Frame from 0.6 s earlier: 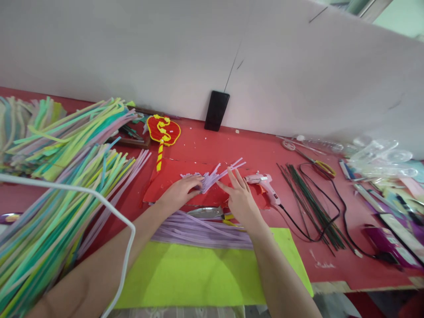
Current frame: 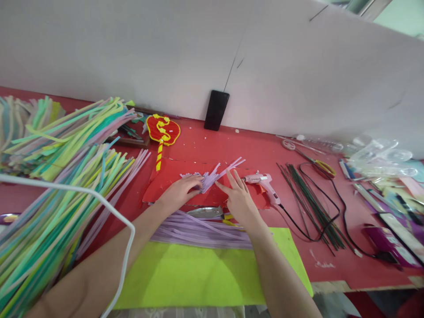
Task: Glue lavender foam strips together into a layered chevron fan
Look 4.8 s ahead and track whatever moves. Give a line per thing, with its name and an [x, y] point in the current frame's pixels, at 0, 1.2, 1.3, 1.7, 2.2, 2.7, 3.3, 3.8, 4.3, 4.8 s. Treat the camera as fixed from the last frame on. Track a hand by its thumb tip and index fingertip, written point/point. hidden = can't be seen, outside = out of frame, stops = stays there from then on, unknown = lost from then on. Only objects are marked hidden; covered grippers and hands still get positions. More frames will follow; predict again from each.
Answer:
pink hot glue gun: [264, 181] [264, 181] [264, 181] [264, 181] [264, 181] [264, 181] [263, 180] [266, 177] [256, 166] [223, 175]
right hand: [234, 199]/[215, 182] [235, 198]/[219, 181] [235, 199]/[218, 181] [241, 181]/[236, 171] [252, 176]/[250, 173] [248, 176]/[247, 178] [262, 186]/[272, 182] [262, 184]/[270, 182] [248, 175]/[258, 174] [221, 185]/[230, 179]

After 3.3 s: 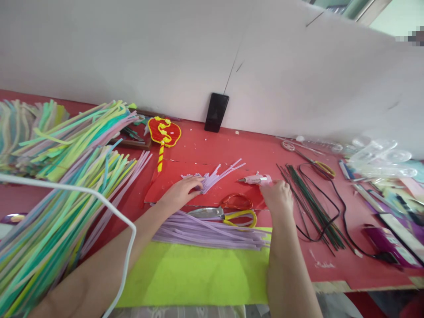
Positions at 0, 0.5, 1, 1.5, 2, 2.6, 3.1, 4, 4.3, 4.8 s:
pink hot glue gun: [263, 180] [266, 178] [256, 167] [224, 175] [236, 171] [230, 174] [219, 177] [243, 165] [225, 171] [213, 173]
left hand: [202, 192]/[203, 191] [200, 193]/[203, 184] [192, 182]/[198, 179] [184, 176]/[184, 175] [195, 187]/[196, 186] [199, 192]/[203, 190] [199, 191]/[201, 192] [181, 178]/[186, 173] stops
right hand: [263, 186]/[273, 182] [262, 185]/[270, 183] [248, 176]/[258, 175] [222, 186]/[231, 180] [227, 180]/[238, 178] [229, 178]/[229, 184] [218, 183]/[218, 189] [234, 175]/[241, 177] [220, 182]/[232, 176] [214, 183]/[222, 177]

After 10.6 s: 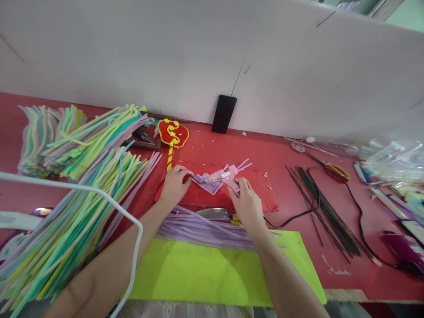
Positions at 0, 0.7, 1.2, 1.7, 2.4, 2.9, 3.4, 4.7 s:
pink hot glue gun: [227, 175] [228, 175] [228, 176] [229, 176] [231, 177] [233, 177] [235, 177] [261, 179]
right hand: [233, 190]/[233, 184] [227, 189]/[234, 183] [229, 189]/[234, 183] [233, 190]/[235, 184] [238, 191]/[237, 184] [241, 192]/[240, 185] [244, 192]/[241, 185] [229, 188]/[228, 188]

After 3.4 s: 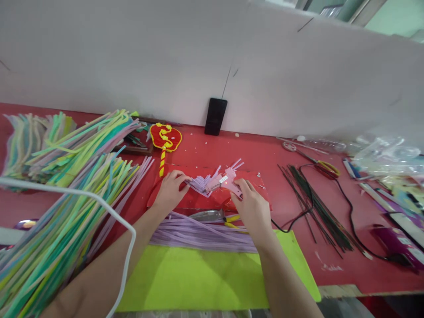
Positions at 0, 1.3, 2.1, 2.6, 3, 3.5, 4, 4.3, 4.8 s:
pink hot glue gun: [227, 179] [253, 179] stops
right hand: [236, 194]/[234, 187] [222, 190]/[221, 190] [213, 196]/[207, 195] [211, 195]/[207, 194] [212, 191]/[209, 192] [211, 193]/[205, 195] [210, 192]/[204, 195] stops

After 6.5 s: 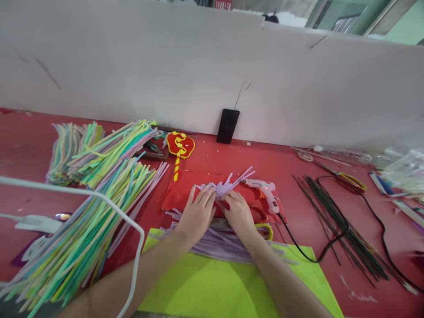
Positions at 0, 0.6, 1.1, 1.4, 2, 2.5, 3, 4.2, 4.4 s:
left hand: [214, 206]/[217, 195] [201, 194]/[204, 192] [203, 193]/[207, 190] [204, 193]/[208, 190] [205, 193]/[208, 191] [201, 191]/[205, 190] stops
right hand: [222, 202]/[219, 204] [221, 201]/[217, 202] [220, 201]/[218, 197] stops

